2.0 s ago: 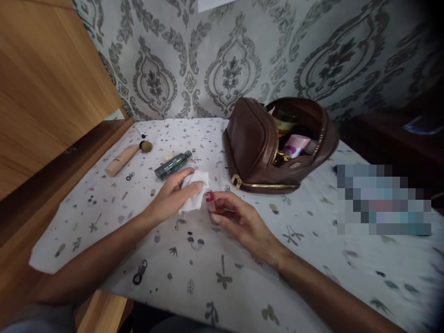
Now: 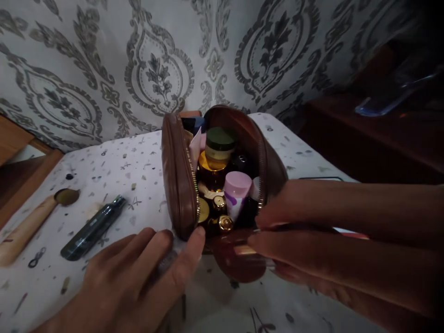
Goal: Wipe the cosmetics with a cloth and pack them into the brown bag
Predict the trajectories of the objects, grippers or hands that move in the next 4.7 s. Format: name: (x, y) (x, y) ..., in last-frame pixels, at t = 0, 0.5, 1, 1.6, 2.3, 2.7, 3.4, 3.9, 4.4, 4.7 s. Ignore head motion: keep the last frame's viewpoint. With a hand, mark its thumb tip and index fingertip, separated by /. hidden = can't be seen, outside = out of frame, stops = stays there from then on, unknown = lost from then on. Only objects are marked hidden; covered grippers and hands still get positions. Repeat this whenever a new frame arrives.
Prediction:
white wiping cloth: hidden hidden hidden (137, 272) (87, 227) (78, 231) (63, 240) (49, 249) (117, 306) (108, 320)
small round brown and black cosmetic: (67, 196) (67, 196) (67, 196) (67, 196) (67, 196) (67, 196) hidden hidden hidden (147, 270)
left hand: (174, 272)/(200, 234) (168, 260)/(193, 231) (159, 266)/(184, 238) (130, 275)/(145, 245) (89, 226)/(90, 211) (73, 236)/(80, 222) (59, 208)/(68, 198) (44, 249)/(58, 230) (111, 308)/(127, 274) (96, 323)/(116, 280)

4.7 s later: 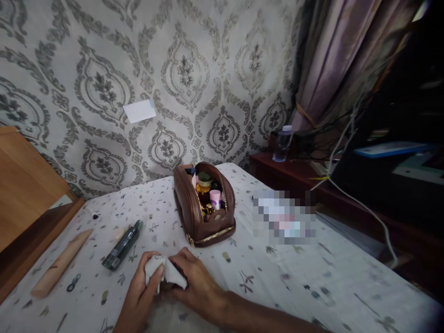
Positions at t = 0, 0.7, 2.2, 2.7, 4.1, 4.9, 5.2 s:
white wiping cloth: (164, 271) (160, 264) (162, 259) (161, 259) (161, 257) (161, 258) (145, 252)
small round brown and black cosmetic: (165, 287) (163, 281) (159, 286) (158, 285) (156, 285) (163, 275) (162, 267)
green-lidded jar: (205, 179) (205, 179) hidden hidden (204, 198) stops
left hand: (163, 261)/(161, 257) (162, 257)/(159, 255) (164, 251)/(159, 252) (164, 252)/(160, 252) (163, 249)/(159, 250) (161, 254)/(160, 254) (142, 244)/(142, 249)
right hand: (163, 297)/(163, 274) (206, 172)/(202, 171) (207, 201)/(201, 197) (205, 205)/(198, 199) (219, 228)/(207, 222) (214, 239)/(200, 239) (180, 272)/(171, 262)

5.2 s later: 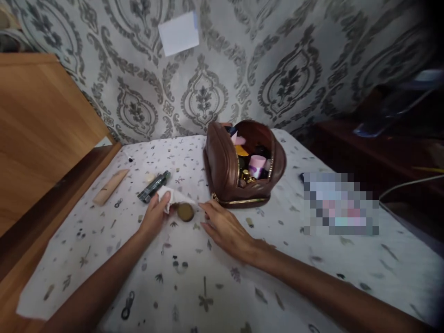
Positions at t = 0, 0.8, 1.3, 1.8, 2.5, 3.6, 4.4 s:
white wiping cloth: (173, 197) (175, 202) (175, 205) (184, 209) (181, 207) (169, 214) (179, 219)
small round brown and black cosmetic: (185, 212) (181, 218) (186, 215) (195, 216) (199, 204) (182, 210) (192, 203)
left hand: (172, 190)/(171, 194) (179, 200)/(175, 206) (180, 205)/(178, 209) (188, 212)/(190, 202) (184, 210)/(186, 200) (181, 205)/(181, 199) (187, 215)/(182, 207)
right hand: (203, 221)/(196, 212) (186, 223)/(183, 214) (185, 219)/(183, 212) (191, 221)/(189, 214) (187, 213)/(193, 201) (182, 219)/(186, 205) (191, 211)/(191, 196)

